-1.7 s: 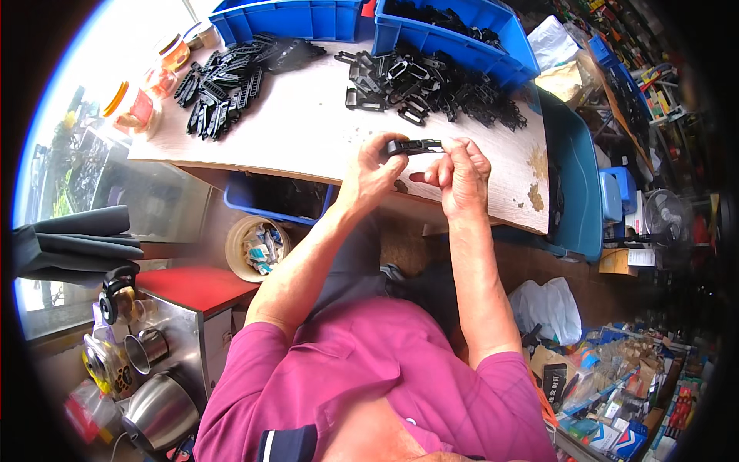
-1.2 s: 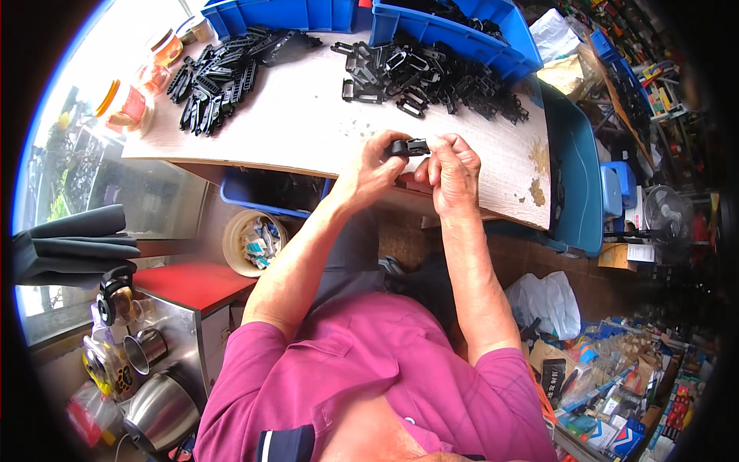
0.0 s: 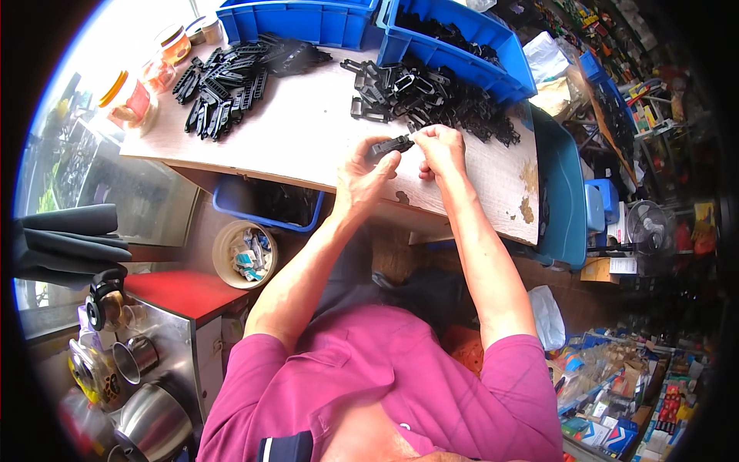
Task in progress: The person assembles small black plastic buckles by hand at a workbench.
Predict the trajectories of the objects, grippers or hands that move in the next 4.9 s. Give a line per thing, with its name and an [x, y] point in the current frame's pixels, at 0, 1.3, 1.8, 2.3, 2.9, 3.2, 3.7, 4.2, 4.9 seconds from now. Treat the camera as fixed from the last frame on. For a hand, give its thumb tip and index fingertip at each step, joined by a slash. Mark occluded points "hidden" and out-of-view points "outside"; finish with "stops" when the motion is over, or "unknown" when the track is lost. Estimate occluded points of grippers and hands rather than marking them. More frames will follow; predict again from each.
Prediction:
black plastic buckle body: [390, 147] [406, 158] [407, 164] [413, 165] [424, 169] [540, 150] hidden hidden hidden
left hand: [398, 156]/[392, 141] [406, 169]/[410, 152] [406, 173]/[411, 159] [414, 161]/[411, 160] [412, 165]/[412, 166] [416, 169]/[414, 166] [419, 170]/[416, 169] [370, 111]/[364, 103] [314, 97]/[320, 87]
right hand: [417, 135]/[419, 138] [442, 148]/[437, 161] [438, 151]/[434, 162] [431, 159]/[425, 165] [447, 163]/[435, 176] [551, 158]/[531, 161] [476, 126]/[478, 132] [477, 150]/[477, 157] [471, 156]/[472, 161]

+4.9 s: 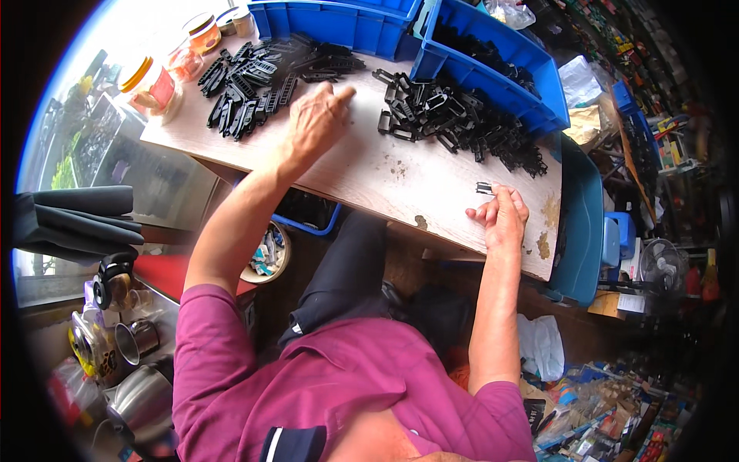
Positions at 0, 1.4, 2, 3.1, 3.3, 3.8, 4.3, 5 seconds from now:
small black buckle insert: [485, 188] [439, 182] hidden hidden hidden hidden hidden hidden
black plastic buckle body: hidden [422, 182] [422, 182] [356, 146] [356, 147] [348, 135] [380, 151] [397, 171]
black open buckle frame: hidden hidden hidden hidden hidden [393, 126] [398, 140] [406, 162]
left hand: [342, 106]/[349, 96] [419, 196]/[424, 178] [429, 188]/[426, 171] [361, 152]/[356, 138] [364, 155]/[356, 140] [355, 139]/[350, 127] [385, 161]/[382, 144] [397, 182]/[396, 168]
right hand: [496, 185]/[496, 190] [453, 174]/[455, 184] [443, 176]/[447, 186] [401, 136]/[405, 141] [381, 124]/[386, 127] [393, 135]/[393, 140] [395, 165]/[395, 164] [422, 159]/[418, 163]

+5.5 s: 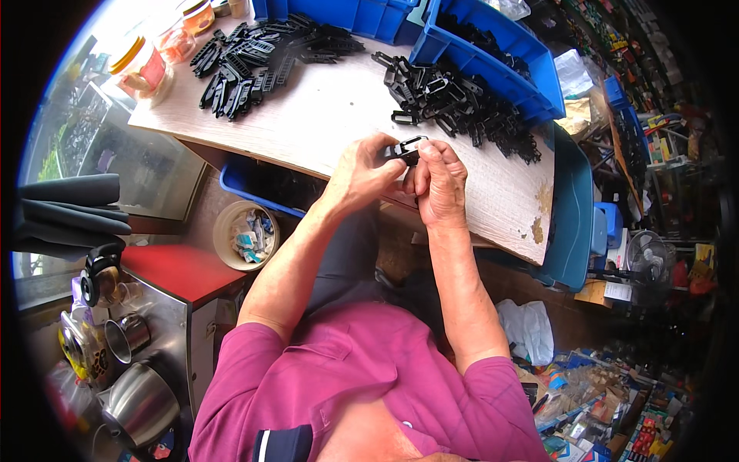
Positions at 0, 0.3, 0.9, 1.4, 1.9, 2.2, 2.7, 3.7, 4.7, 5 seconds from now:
black plastic buckle body: [398, 154] [402, 152] [420, 164] hidden hidden hidden hidden hidden hidden hidden
small black buckle insert: hidden hidden hidden hidden hidden hidden hidden [457, 163] [442, 181] [438, 178]
left hand: [401, 163]/[398, 154] [395, 146]/[393, 149] [411, 157]/[409, 153] [419, 170]/[413, 164] [420, 171]/[413, 166] [421, 171]/[415, 166] [422, 173]/[416, 166] [451, 147]/[448, 148] [435, 179]/[433, 166] [426, 179]/[429, 159]
right hand: [426, 145]/[419, 148] [424, 144]/[418, 154] [441, 157]/[430, 169] [539, 167]/[529, 175] [473, 136]/[474, 144] [479, 143]/[480, 150] [469, 141]/[474, 145] [462, 167]/[460, 171] [451, 170]/[454, 174] [448, 170]/[447, 177]

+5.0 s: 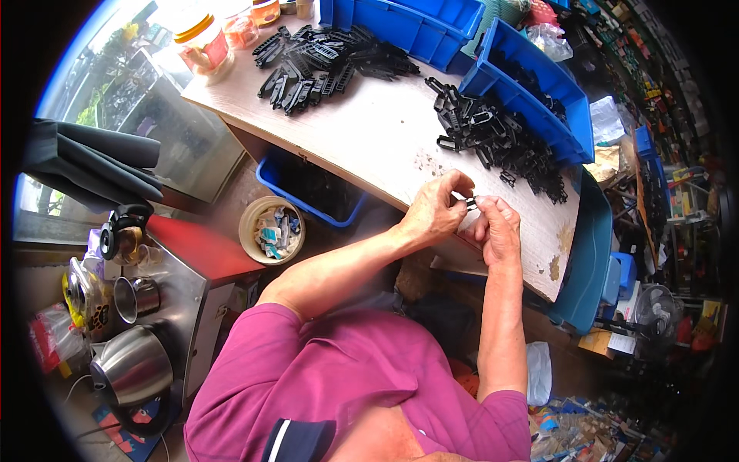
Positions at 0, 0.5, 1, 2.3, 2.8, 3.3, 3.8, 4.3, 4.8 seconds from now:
black plastic buckle body: hidden hidden hidden [452, 191] [446, 191] [425, 159] [426, 157] [455, 168] [462, 188]
black open buckle frame: hidden hidden hidden hidden hidden [482, 157] [489, 159] [468, 184] [475, 184]
left hand: [461, 203]/[466, 186] [384, 102]/[374, 85] [368, 86]/[375, 65] [449, 201]/[458, 190] [461, 194]/[460, 190] [431, 166]/[425, 150] [431, 168]/[428, 152] [458, 177]/[456, 162] [460, 197]/[459, 183]
right hand: [482, 198]/[480, 205] [481, 201]/[479, 206] [482, 202]/[481, 206] [481, 193]/[480, 201] [469, 194]/[475, 204] [483, 167]/[487, 165] [484, 168]/[485, 172] [468, 184]/[468, 182] [491, 183]/[483, 185]

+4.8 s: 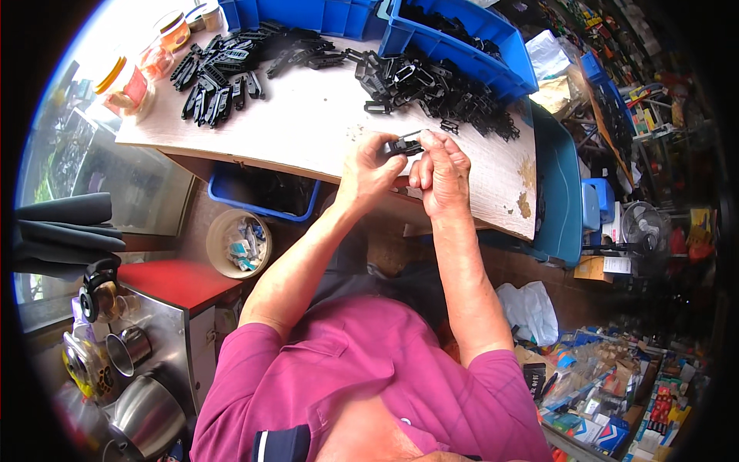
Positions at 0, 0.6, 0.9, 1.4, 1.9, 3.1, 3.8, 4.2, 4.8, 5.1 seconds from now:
small black buckle insert: [449, 126] [449, 126] [449, 126] [449, 126] [449, 126] [449, 126] [431, 151] [431, 154] [430, 141] [420, 150]
black plastic buckle body: hidden hidden hidden hidden hidden hidden hidden hidden [390, 137] [402, 152]
left hand: [401, 157]/[397, 144] [403, 163]/[401, 150] [402, 164]/[401, 152] [403, 164]/[402, 153] [398, 149]/[398, 150] [441, 136]/[438, 131] [427, 135]/[421, 142] [314, 71]/[313, 66] [386, 148]/[388, 132] [401, 162]/[406, 147]
right hand: [428, 134]/[421, 139] [428, 140]/[421, 144] [430, 143]/[423, 147] [428, 149]/[424, 151] [424, 146]/[413, 159] [484, 149]/[483, 151] [444, 150]/[444, 155] [445, 151]/[445, 157] [446, 138]/[445, 146] [433, 144]/[433, 152]

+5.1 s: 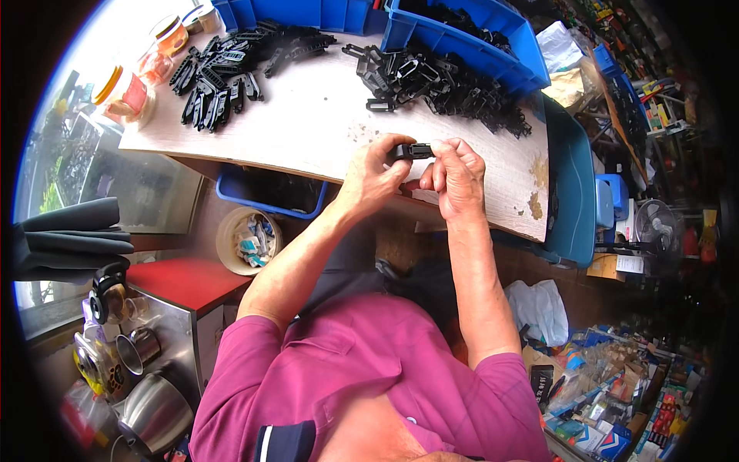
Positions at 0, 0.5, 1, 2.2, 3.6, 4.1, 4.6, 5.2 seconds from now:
black plastic buckle body: [406, 151] [398, 151] [343, 131] [385, 122] [405, 150] [418, 157] hidden hidden
black open buckle frame: [380, 104] [380, 104] [380, 104] [401, 135] hidden hidden hidden hidden
left hand: [405, 163]/[410, 146] [407, 151]/[407, 149] [350, 140]/[343, 126] [389, 132]/[383, 119] [395, 140]/[396, 146] [403, 150]/[403, 147] [412, 164]/[408, 160] [414, 165]/[410, 161]
right hand: [438, 143]/[438, 152] [419, 145]/[427, 155] [387, 117]/[390, 108] [403, 133]/[398, 140] [425, 139]/[416, 154] [439, 152]/[430, 170] [525, 139]/[520, 149] [484, 132]/[487, 136]

